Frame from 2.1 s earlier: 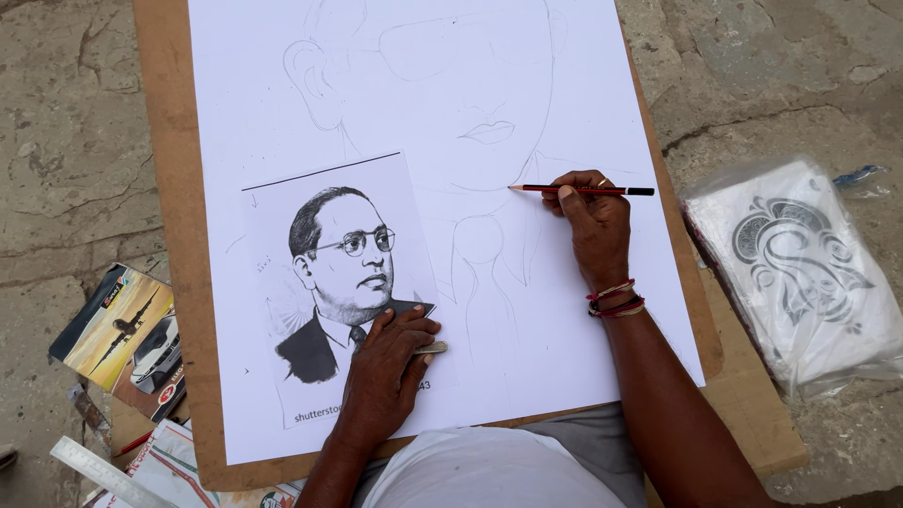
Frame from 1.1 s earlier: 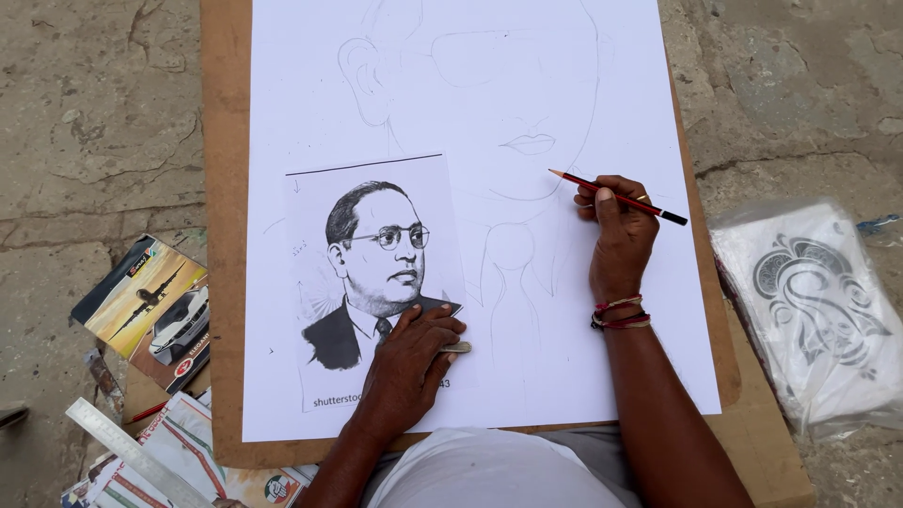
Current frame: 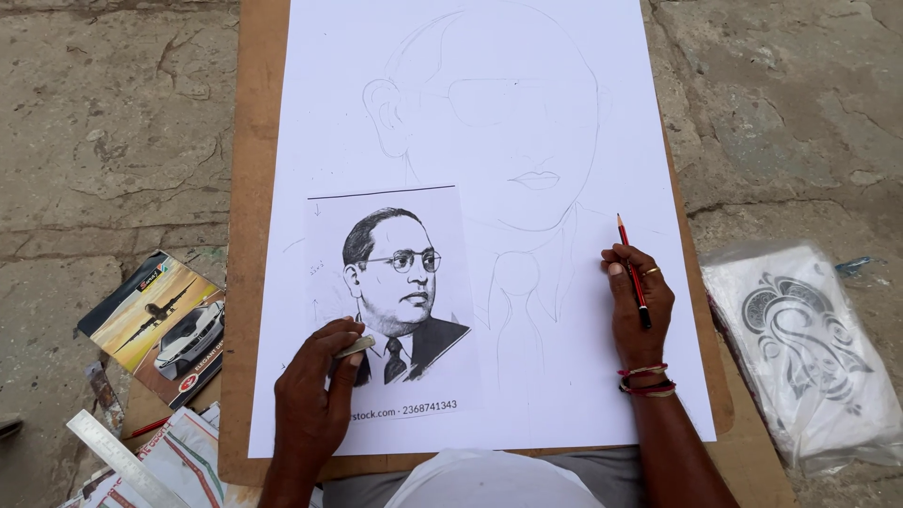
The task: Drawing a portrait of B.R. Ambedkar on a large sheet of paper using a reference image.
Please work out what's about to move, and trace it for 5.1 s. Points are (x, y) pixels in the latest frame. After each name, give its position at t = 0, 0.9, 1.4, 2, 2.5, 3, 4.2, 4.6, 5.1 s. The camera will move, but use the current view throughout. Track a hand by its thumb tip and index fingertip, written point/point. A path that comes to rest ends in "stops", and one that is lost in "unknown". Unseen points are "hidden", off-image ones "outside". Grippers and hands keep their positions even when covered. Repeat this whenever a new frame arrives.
red and black pencil: (634, 272) (638, 269) (631, 275) (710, 349) (723, 359) (703, 378) (627, 427) (607, 425) (590, 423)
small worn eraser: (354, 347) (219, 359) (282, 363) (225, 388) hidden hidden (192, 358) (187, 336) hidden
large white sheet with portrait sketch: (473, 198) (473, 198) (473, 198) (473, 198) (473, 198) (465, 208) (462, 177) (461, 177) (449, 174)
printed Ambedkar reference portrait: (391, 303) (391, 303) (391, 303) (391, 303) (391, 303) (390, 309) (334, 250) (334, 245) (312, 242)
left hand: (356, 354)/(356, 339) (236, 357)/(227, 350) (293, 360)/(285, 349) (237, 379)/(231, 373) (274, 382)/(269, 379) (387, 453)/(373, 400) (226, 359)/(197, 351) (212, 316)/(214, 323) (298, 302)/(291, 289)
right hand: (614, 264)/(617, 249) (619, 261)/(622, 247) (616, 270)/(619, 254) (690, 343)/(694, 324) (698, 355)/(705, 336) (680, 383)/(688, 357) (612, 451)/(605, 408) (589, 452)/(581, 411) (572, 449)/(569, 412)

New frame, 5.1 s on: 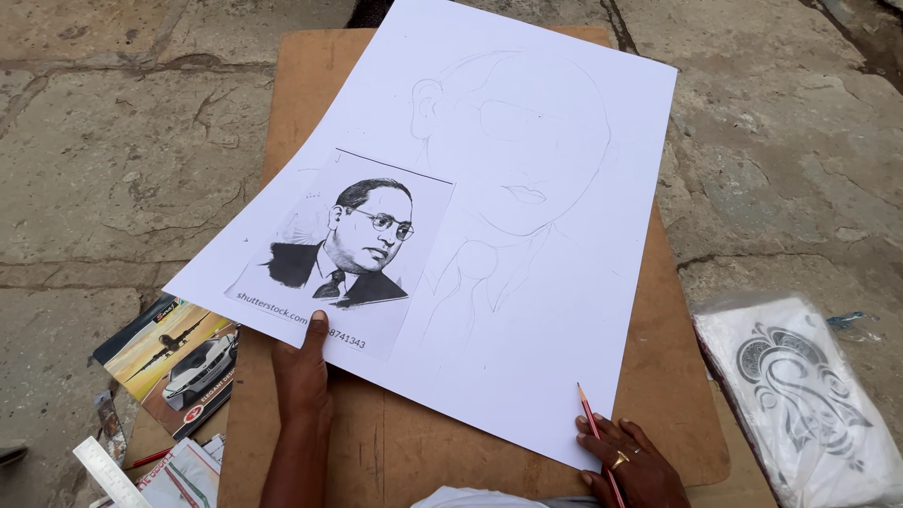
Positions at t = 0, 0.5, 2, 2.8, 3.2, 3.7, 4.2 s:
red and black pencil: (601, 447) (607, 438) (587, 416) (780, 274) (762, 288) (768, 344) (777, 352)
large white sheet with portrait sketch: (468, 198) (458, 196) (498, 256) (481, 252) (440, 248) (436, 261) (451, 273)
printed Ambedkar reference portrait: (350, 250) (315, 186) (348, 211) (332, 213) (297, 210) (292, 216) (313, 214)
left hand: (324, 316)/(317, 305) (256, 225)/(253, 221) (259, 225)/(254, 224) (246, 227)/(243, 224) (217, 216)/(210, 212) (204, 210)/(205, 214) (198, 227)/(200, 248)
right hand: (584, 474)/(580, 436) (585, 460)/(584, 424) (566, 427)/(566, 393) (741, 279)/(766, 267) (734, 278)/(744, 269) (740, 340)/(749, 324) (744, 348)/(757, 333)

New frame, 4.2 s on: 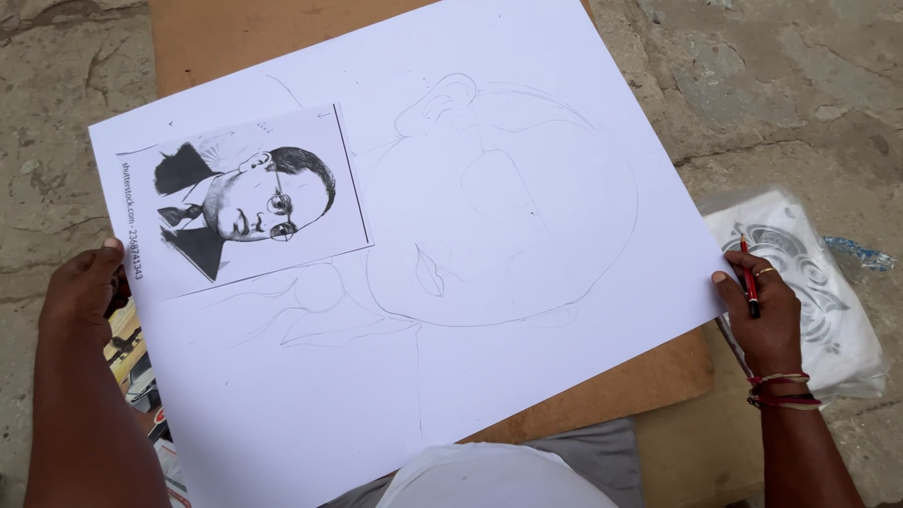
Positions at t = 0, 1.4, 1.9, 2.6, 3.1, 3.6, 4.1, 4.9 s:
red and black pencil: (749, 275) (597, 226) (600, 232) (608, 245) (607, 253) (635, 268) (652, 279) (645, 376)
small worn eraser: hidden hidden hidden hidden (384, 449) hidden hidden (193, 414)
large white sheet with portrait sketch: (402, 247) (418, 174) (424, 187) (429, 184) (437, 174) (445, 170) (436, 176) (426, 186)
printed Ambedkar reference portrait: (247, 200) (362, 264) (374, 285) (392, 314) (367, 303) (370, 314) (374, 307) (363, 308)
left hand: (112, 240)/(123, 261) (300, 338)/(307, 337) unknown
right hand: (716, 276)/(729, 257) (569, 236)/(596, 208) (572, 246)/(592, 212) (580, 256)/(596, 223) (575, 266)/(593, 230) (602, 280)/(623, 243) (614, 287)/(640, 259) (623, 411)/(617, 354)

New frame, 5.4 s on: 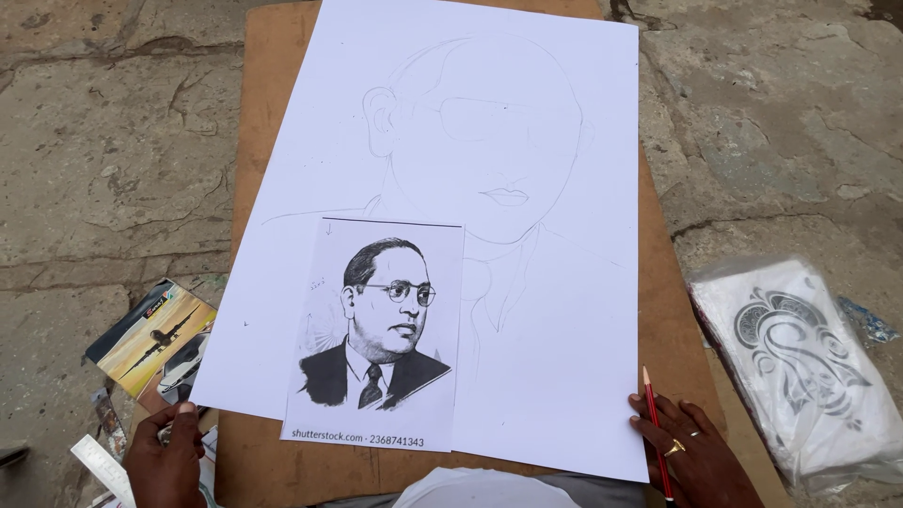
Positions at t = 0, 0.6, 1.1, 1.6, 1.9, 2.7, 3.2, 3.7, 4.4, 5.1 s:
red and black pencil: (657, 437) (660, 431) (666, 423) (665, 426) (648, 437) (506, 436) (436, 464) (394, 461) (565, 332) (597, 318)
small worn eraser: (167, 432) hidden hidden hidden hidden (285, 423) (229, 402) (154, 377) (181, 357) (142, 366)
large white sheet with portrait sketch: (449, 214) (445, 218) (440, 220) (453, 216) (431, 231) (410, 196) (389, 223) (372, 246) (426, 246) (406, 249)
printed Ambedkar reference portrait: (378, 329) (378, 329) (378, 329) (382, 327) (366, 337) (293, 270) (266, 260) (223, 252) (272, 247) (252, 244)
left hand: (194, 403)/(188, 410) (196, 403)/(199, 408) (179, 408)/(182, 412) (340, 406)/(337, 392) (428, 472)/(419, 418) (310, 408)/(294, 376) (256, 380)/(241, 362) (181, 362)/(169, 350) (211, 348)/(207, 333) (174, 352)/(155, 329)
right hand: (651, 469)/(632, 417) (657, 457)/(636, 414) (662, 450)/(642, 407) (663, 445)/(641, 410) (638, 447)/(624, 423) (485, 452)/(486, 437) (414, 488)/(423, 471) (372, 503)/(370, 470) (542, 333)/(544, 316) (574, 314)/(574, 296)

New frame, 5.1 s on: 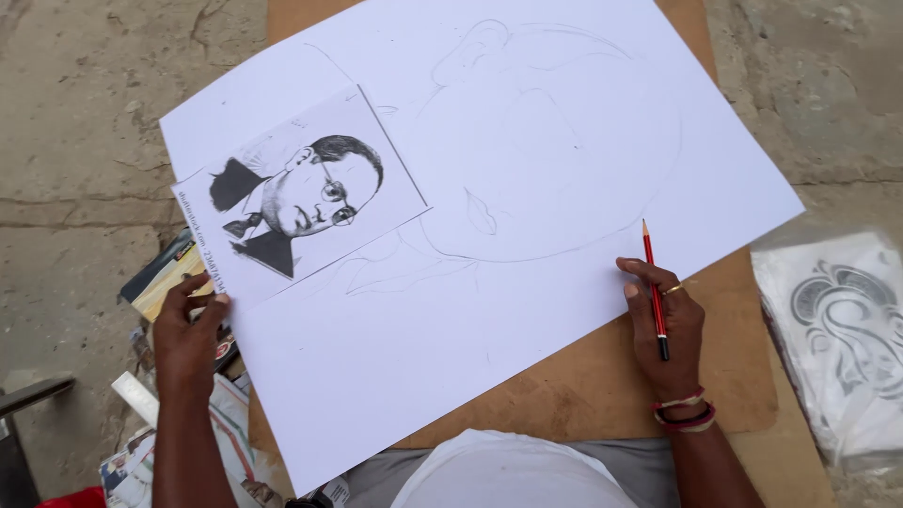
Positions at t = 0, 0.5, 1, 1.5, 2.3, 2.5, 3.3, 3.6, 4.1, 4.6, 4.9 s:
red and black pencil: (655, 289) (721, 248) (729, 249) (732, 251) (719, 254) (711, 254) (702, 255) (706, 249) (793, 202) (670, 284) (616, 300)
small worn eraser: (196, 312) (332, 301) (493, 307) (498, 310) (482, 310) (479, 310) (477, 311) (480, 308) (466, 305) (398, 319) (405, 315)
large white sheet with portrait sketch: (466, 205) (502, 191) (502, 191) (502, 191) (502, 191) (502, 191) (502, 191) (502, 191) (446, 198) (408, 214) (416, 209)
printed Ambedkar reference portrait: (299, 198) (261, 188) stops
left hand: (224, 301)/(206, 278) (346, 299)/(349, 281) (500, 310)/(496, 299) (508, 315)/(504, 304) (493, 314)/(489, 306) (491, 313)/(486, 308) (485, 314)/(484, 308) (483, 313)/(486, 302) (469, 313)/(475, 298) (402, 325)/(405, 307) (410, 321)/(409, 301)
right hand: (629, 284)/(630, 265) (701, 230)/(696, 219) (707, 231)/(702, 227) (707, 235)/(701, 241) (708, 239)/(701, 236) (694, 244)/(691, 239) (688, 245)/(688, 239) (691, 242)/(689, 223) (762, 196)/(786, 184) (652, 277)/(648, 253) (600, 295)/(589, 282)

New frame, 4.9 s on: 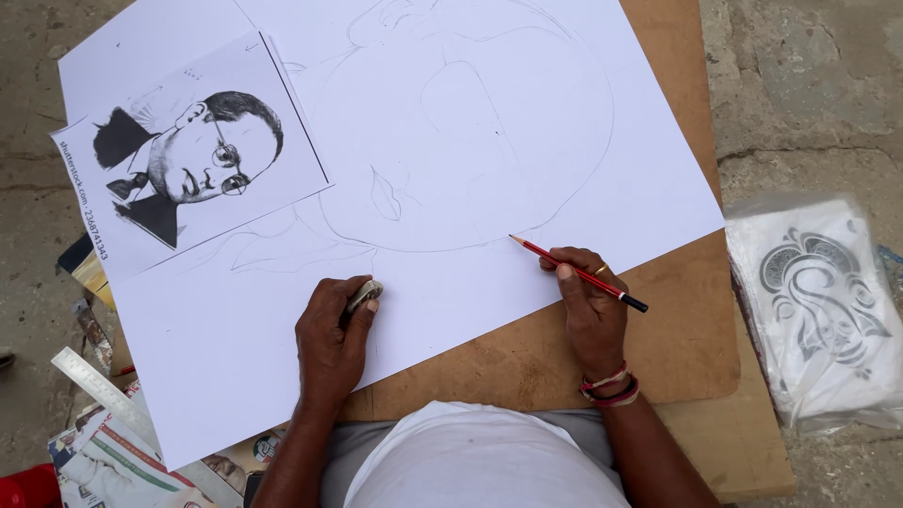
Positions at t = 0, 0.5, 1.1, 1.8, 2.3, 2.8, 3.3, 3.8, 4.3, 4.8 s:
red and black pencil: (578, 272) (610, 246) (602, 247) (602, 250) (598, 244) (578, 285) (557, 284) (571, 278) (613, 265) (620, 272)
small worn eraser: (364, 295) (502, 228) (554, 211) (534, 228) (485, 236) (400, 317) (401, 317) (402, 317) (403, 318) (360, 290)
left hand: (370, 301)/(368, 281) (499, 236)/(502, 217) (548, 213)/(546, 208) (528, 229)/(521, 229) (485, 242)/(483, 234) (400, 325)/(396, 311) (403, 322)/(399, 311) (404, 323)/(399, 312) (405, 324)/(401, 313) (363, 297)/(359, 283)
right hand: (562, 268)/(552, 255) (581, 256)/(598, 225) (574, 258)/(588, 230) (576, 260)/(589, 235) (566, 260)/(590, 223) (553, 282)/(547, 258) (536, 276)/(531, 267) (552, 270)/(548, 262) (594, 255)/(593, 247) (600, 263)/(599, 255)

